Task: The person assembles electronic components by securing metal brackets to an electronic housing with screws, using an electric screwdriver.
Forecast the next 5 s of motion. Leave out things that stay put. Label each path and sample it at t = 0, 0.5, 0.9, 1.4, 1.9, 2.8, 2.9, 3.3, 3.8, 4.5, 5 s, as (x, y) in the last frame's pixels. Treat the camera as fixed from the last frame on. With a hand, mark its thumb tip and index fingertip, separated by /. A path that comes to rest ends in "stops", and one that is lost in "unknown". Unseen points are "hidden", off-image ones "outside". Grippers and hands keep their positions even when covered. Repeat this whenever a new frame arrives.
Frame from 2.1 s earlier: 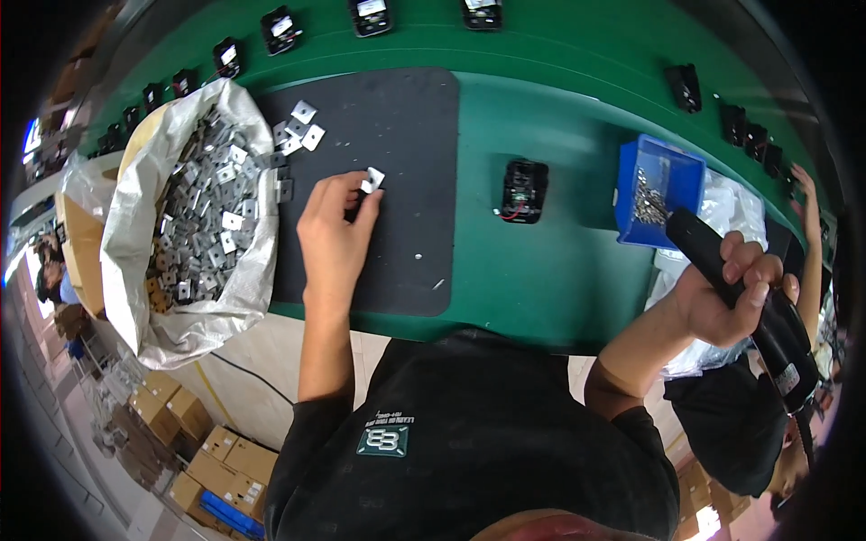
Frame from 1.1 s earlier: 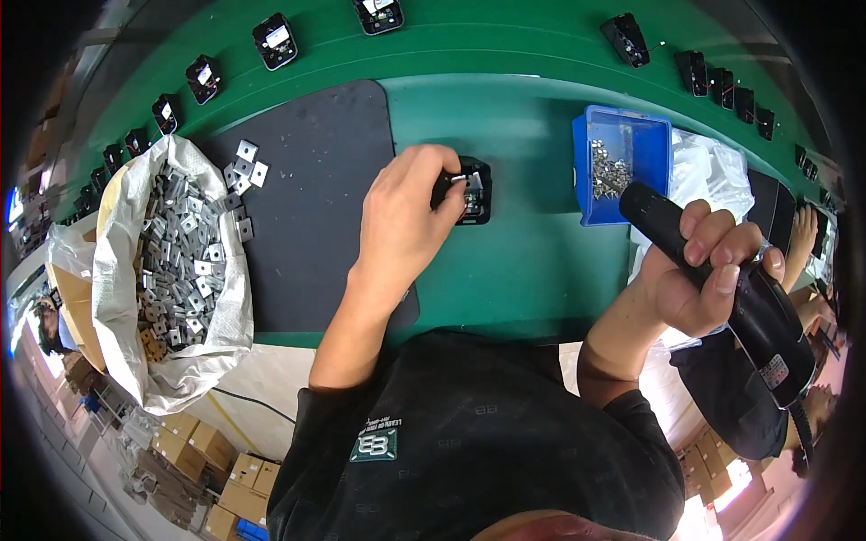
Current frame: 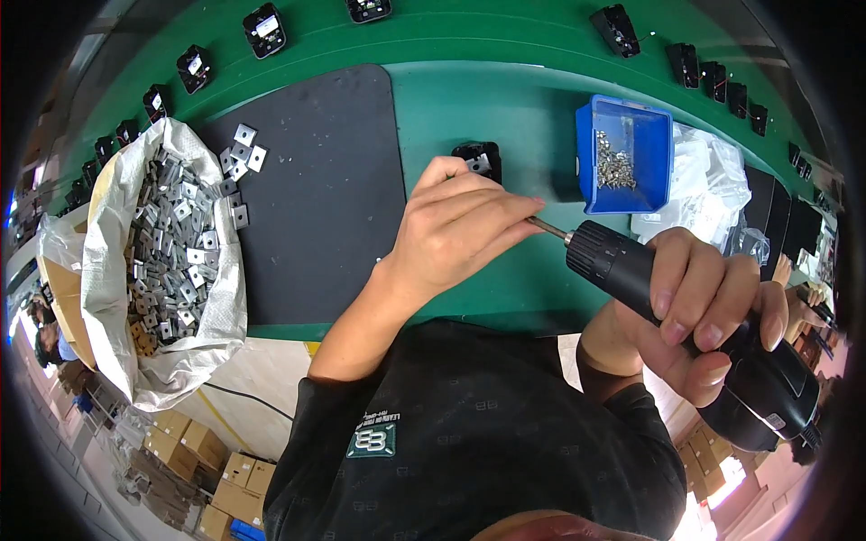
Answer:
black electric screwdriver: (697, 322) (695, 319) (692, 331) (690, 322) (660, 241) (623, 210) (624, 210) (684, 276) (736, 203) (747, 244) (739, 248)
black electronic housing: (478, 165) (478, 165) (478, 165) (478, 165) (478, 165) (477, 178) (478, 178) (488, 174) outside outside outside
black electronic housing: (616, 30) (616, 30) (616, 30) (616, 30) (616, 30) (616, 30) (616, 30) (616, 30) (616, 30) (543, 77) (473, 184)
square metal bracket: (478, 164) (478, 164) (478, 164) (478, 164) (478, 164) (472, 170) (474, 169) (480, 166) outside outside outside
small silver screw: hidden (517, 224) (508, 241) (505, 236) (480, 174) (455, 166) (456, 165) hidden hidden hidden hidden
left hand: (527, 229)/(533, 205) (508, 226)/(528, 208) (485, 241)/(537, 233) (494, 238)/(541, 235) (465, 220)/(454, 137) (479, 216)/(470, 142) (477, 218)/(470, 146) (472, 207)/(471, 141) (445, 25)/outside (523, 112)/(546, 30) (388, 213)/(367, 152)
right hand: (700, 396)/(767, 349) (711, 411)/(769, 359) (711, 429)/(765, 386) (697, 419)/(760, 384) (647, 264)/(717, 207) (577, 211)/(631, 184) (571, 209)/(627, 183) (637, 317)/(726, 260) (702, 160)/(743, 148) (731, 215)/(777, 209) (747, 243)/(779, 237)

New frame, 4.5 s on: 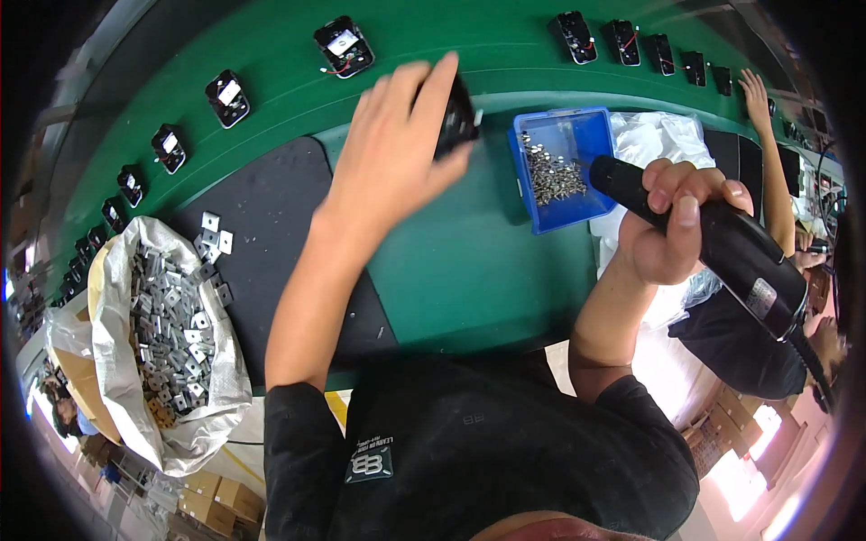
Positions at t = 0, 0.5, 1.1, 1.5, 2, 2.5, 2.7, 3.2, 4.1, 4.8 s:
black electric screwdriver: (704, 233) (700, 234) (737, 271) (704, 223) (687, 152) (691, 239) (693, 257) (696, 287) (630, 306) (529, 162)
black electronic housing: (456, 115) (415, 233) stops
square metal bracket: (225, 242) (225, 242) (258, 252) (287, 249) (331, 244) (385, 239) (405, 226) (409, 222) hidden (421, 228)
small silver screw: hidden hidden hidden hidden hidden hidden (530, 268) (505, 280) hidden (439, 247)
left hand: (455, 146)/(455, 59) (350, 270)/(316, 222) (263, 271)/(250, 257) (257, 246)/(246, 233) (249, 257)/(242, 250) (381, 248)/(369, 238) (401, 232)/(390, 222) (405, 227)/(395, 198) (442, 241)/(435, 232) (405, 210)/(391, 203)
right hand: (681, 206)/(735, 185) (707, 227)/(744, 211) (684, 255)/(734, 195) (644, 230)/(677, 159) (629, 184)/(658, 124) (644, 232)/(675, 157) (658, 255)/(691, 167) (689, 291)/(742, 193) (713, 338)/(717, 138) (576, 107)/outside

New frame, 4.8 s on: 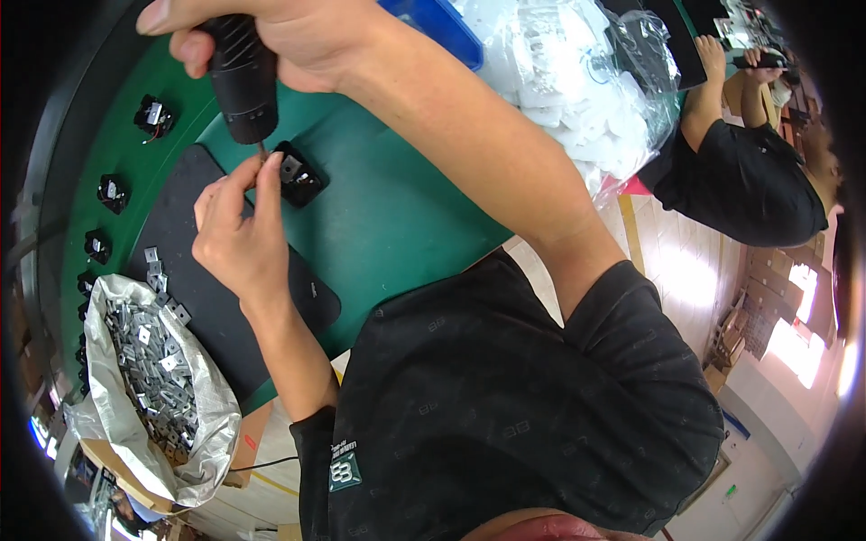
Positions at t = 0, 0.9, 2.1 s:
black electric screwdriver: (233, 34) (338, 22) (318, 45)
black electronic housing: (296, 174) (315, 174) (314, 166)
square metal bracket: (291, 168) (310, 169) (307, 161)
small silver screw: (264, 158) (237, 172) hidden
left hand: (268, 159)/(254, 159) (334, 200)/(285, 146) (332, 188)/(288, 137)

